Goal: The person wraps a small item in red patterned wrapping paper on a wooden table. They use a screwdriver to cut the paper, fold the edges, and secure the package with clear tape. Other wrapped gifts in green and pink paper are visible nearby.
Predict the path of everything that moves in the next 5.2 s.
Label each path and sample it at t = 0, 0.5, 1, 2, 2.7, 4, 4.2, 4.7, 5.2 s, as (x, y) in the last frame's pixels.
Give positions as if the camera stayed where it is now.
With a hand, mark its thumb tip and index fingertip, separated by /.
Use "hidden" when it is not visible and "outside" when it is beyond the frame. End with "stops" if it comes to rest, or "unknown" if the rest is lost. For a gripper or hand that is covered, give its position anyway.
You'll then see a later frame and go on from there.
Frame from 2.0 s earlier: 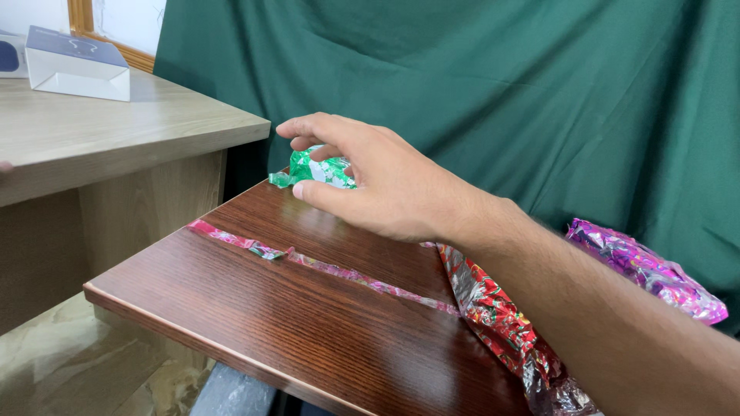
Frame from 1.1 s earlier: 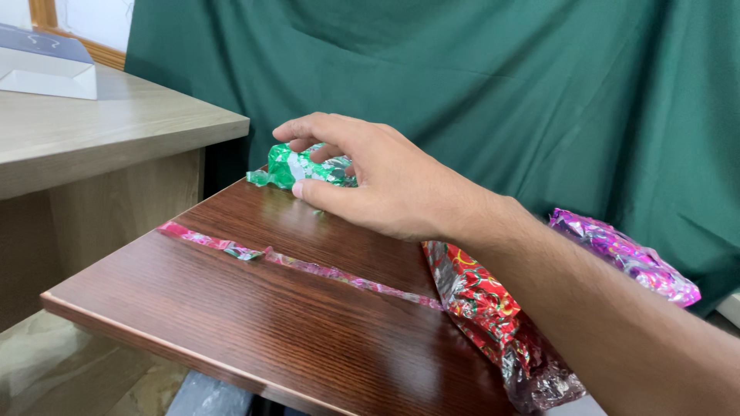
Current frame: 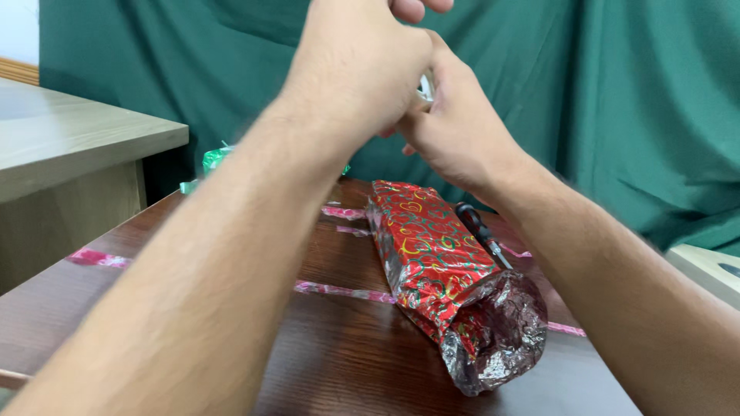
roll of clear tape: (425, 88) (472, 116) (526, 138) (528, 182) (515, 180) (512, 166) (512, 170) (493, 157) (493, 155)
left hand: (410, 55)/(423, 18) (462, 96)/(471, 61) (539, 149)/(526, 109) (554, 192)/(525, 157) (527, 173)/(507, 163) (519, 157)/(501, 166) (512, 153)/(501, 168) (508, 162)/(483, 148) (506, 160)/(484, 134)
right hand: (372, 108)/(388, 51) (430, 124)/(429, 82) (502, 154)/(496, 135) (509, 192)/(520, 159) (504, 193)/(512, 158) (514, 173)/(510, 166) (514, 172)/(508, 163) (511, 174)/(512, 173) (520, 172)/(514, 171)

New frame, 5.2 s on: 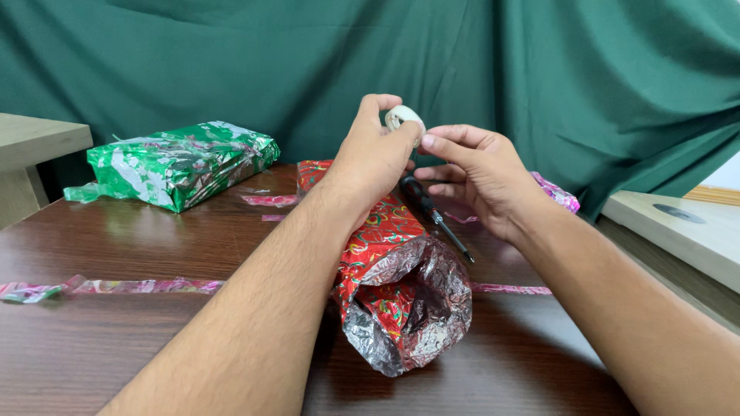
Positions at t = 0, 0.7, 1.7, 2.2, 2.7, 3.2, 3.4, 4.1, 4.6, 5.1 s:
roll of clear tape: (405, 124) (406, 127) (399, 129) (403, 129) (404, 131) (402, 130) (403, 131) (393, 122) (398, 120) (410, 143)
left hand: (417, 128)/(396, 102) (420, 132)/(402, 107) (411, 135)/(392, 106) (415, 138)/(399, 108) (415, 140)/(399, 110) (422, 136)/(400, 109) (419, 146)/(399, 106) (409, 145)/(393, 101) (422, 124)/(409, 116) (422, 148)/(409, 138)
right hand: (432, 140)/(428, 140) (425, 151)/(425, 140) (429, 154)/(422, 143) (425, 153)/(425, 151) (424, 161)/(426, 151) (423, 156)/(416, 149) (420, 159)/(412, 157) (423, 152)/(416, 155) (436, 130)/(425, 143) (429, 147)/(428, 154)

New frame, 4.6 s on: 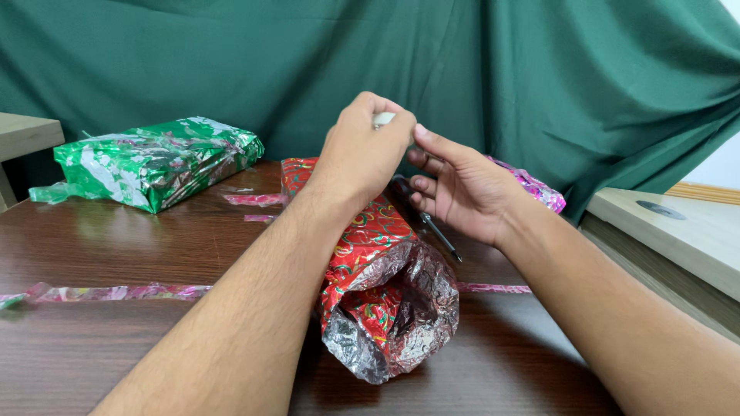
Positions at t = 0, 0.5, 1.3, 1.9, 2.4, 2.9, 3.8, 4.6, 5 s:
roll of clear tape: (384, 120) (395, 144) (401, 145) (403, 148) (400, 149) (406, 148) (409, 153) (409, 158) (386, 121)
left hand: (407, 125)/(395, 116) (407, 149)/(395, 139) (413, 154)/(401, 143) (422, 149)/(401, 150) (412, 157)/(394, 155) (423, 138)/(409, 147) (433, 149)/(394, 162) (428, 158)/(406, 161) (412, 103)/(391, 120)
right hand: (422, 131)/(411, 143) (415, 148)/(414, 155) (421, 134)/(425, 149) (425, 141)/(432, 139) (428, 139)/(439, 132) (435, 134)/(443, 121) (442, 131)/(455, 114) (423, 145)/(434, 131) (445, 106)/(429, 133)

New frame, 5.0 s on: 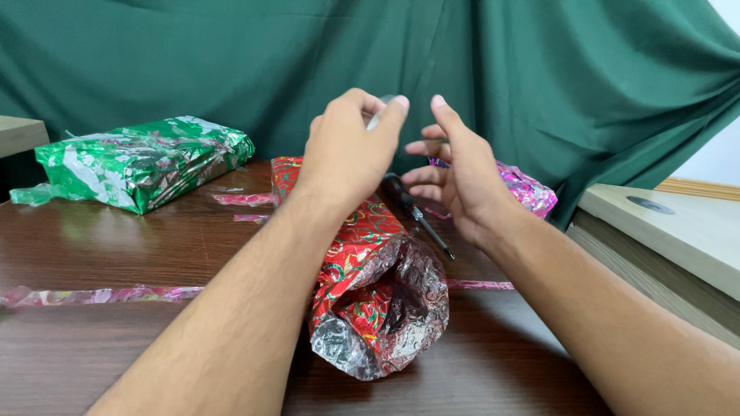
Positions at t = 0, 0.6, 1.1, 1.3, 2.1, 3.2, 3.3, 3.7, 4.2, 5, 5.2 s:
roll of clear tape: (378, 118) (395, 132) (387, 141) (390, 147) (399, 162) (395, 192) (389, 195) (395, 196) (408, 191) (407, 201) (411, 212)
left hand: (403, 100)/(383, 118) (389, 107)/(392, 113) (371, 108)/(369, 119) (375, 102)/(369, 119) (378, 120)/(373, 125) (364, 122)/(355, 139) (363, 126)/(354, 141) (357, 138)/(351, 144) (355, 140)/(347, 145) (350, 148)/(341, 148) (348, 162)/(330, 164)
right hand: (436, 103)/(421, 131) (390, 137)/(386, 126) (379, 151)/(385, 138) (383, 149)/(388, 142) (375, 161)/(385, 141) (379, 164)/(366, 175) (375, 169)/(366, 179) (373, 169)/(376, 187) (380, 164)/(385, 186) (372, 176)/(373, 188) (369, 195)/(371, 196)

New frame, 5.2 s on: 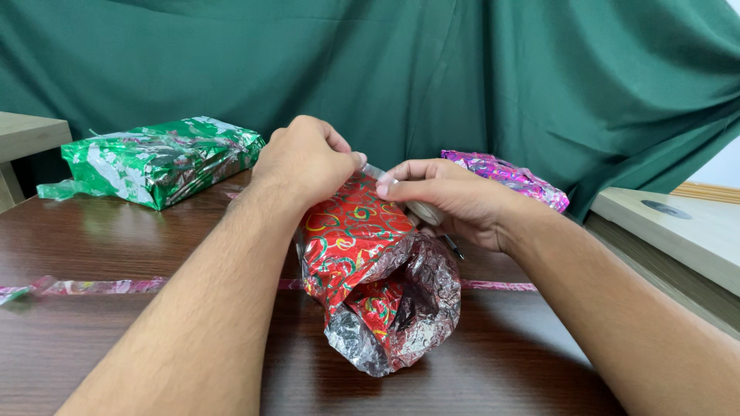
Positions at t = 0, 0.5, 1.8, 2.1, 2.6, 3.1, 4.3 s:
roll of clear tape: (423, 210) (418, 213) (430, 201) (427, 196) (426, 201) (430, 198) hidden
red patterned foil-wrapped package: (361, 242) (350, 236) (363, 199) (364, 211) (368, 213) (371, 211) (377, 201)
left hand: (360, 160)/(343, 162) (335, 149)/(336, 154) (371, 159)/(325, 139) (405, 185)/(357, 145) (412, 229)/(375, 173) (376, 240)/(378, 176) (351, 193)/(357, 176)
right hand: (381, 192)/(383, 194) (378, 190)/(380, 192) (398, 163)/(393, 167) (404, 164)/(398, 164) (403, 174)/(401, 175) (402, 169)/(401, 171) (411, 171)/(407, 171)

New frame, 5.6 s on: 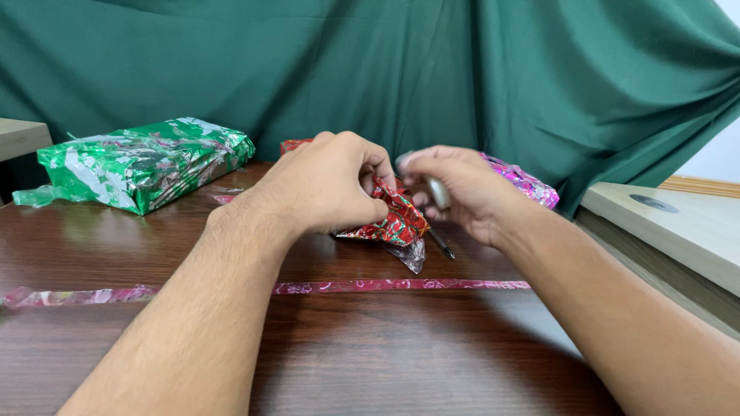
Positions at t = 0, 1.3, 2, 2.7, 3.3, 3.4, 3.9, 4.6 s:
roll of clear tape: (438, 193) (431, 188) (439, 193) (433, 203) (435, 198) (433, 200) (423, 201) (415, 184)
red patterned foil-wrapped package: (376, 208) (364, 206) (354, 199) (355, 200) (355, 199) (354, 200) (352, 203) (336, 190)
left hand: (379, 214)/(380, 196) (400, 156)/(397, 143) (386, 224)/(414, 200) (398, 217)/(374, 214) (370, 207)/(376, 188) (383, 195)/(372, 177) (391, 186)/(331, 151) (365, 144)/(293, 138)
right hand: (404, 164)/(403, 168) (407, 155)/(404, 166) (408, 167)/(408, 171) (399, 173)/(398, 181) (402, 169)/(404, 183) (399, 172)/(402, 184) (394, 171)/(389, 181) (398, 142)/(391, 154)

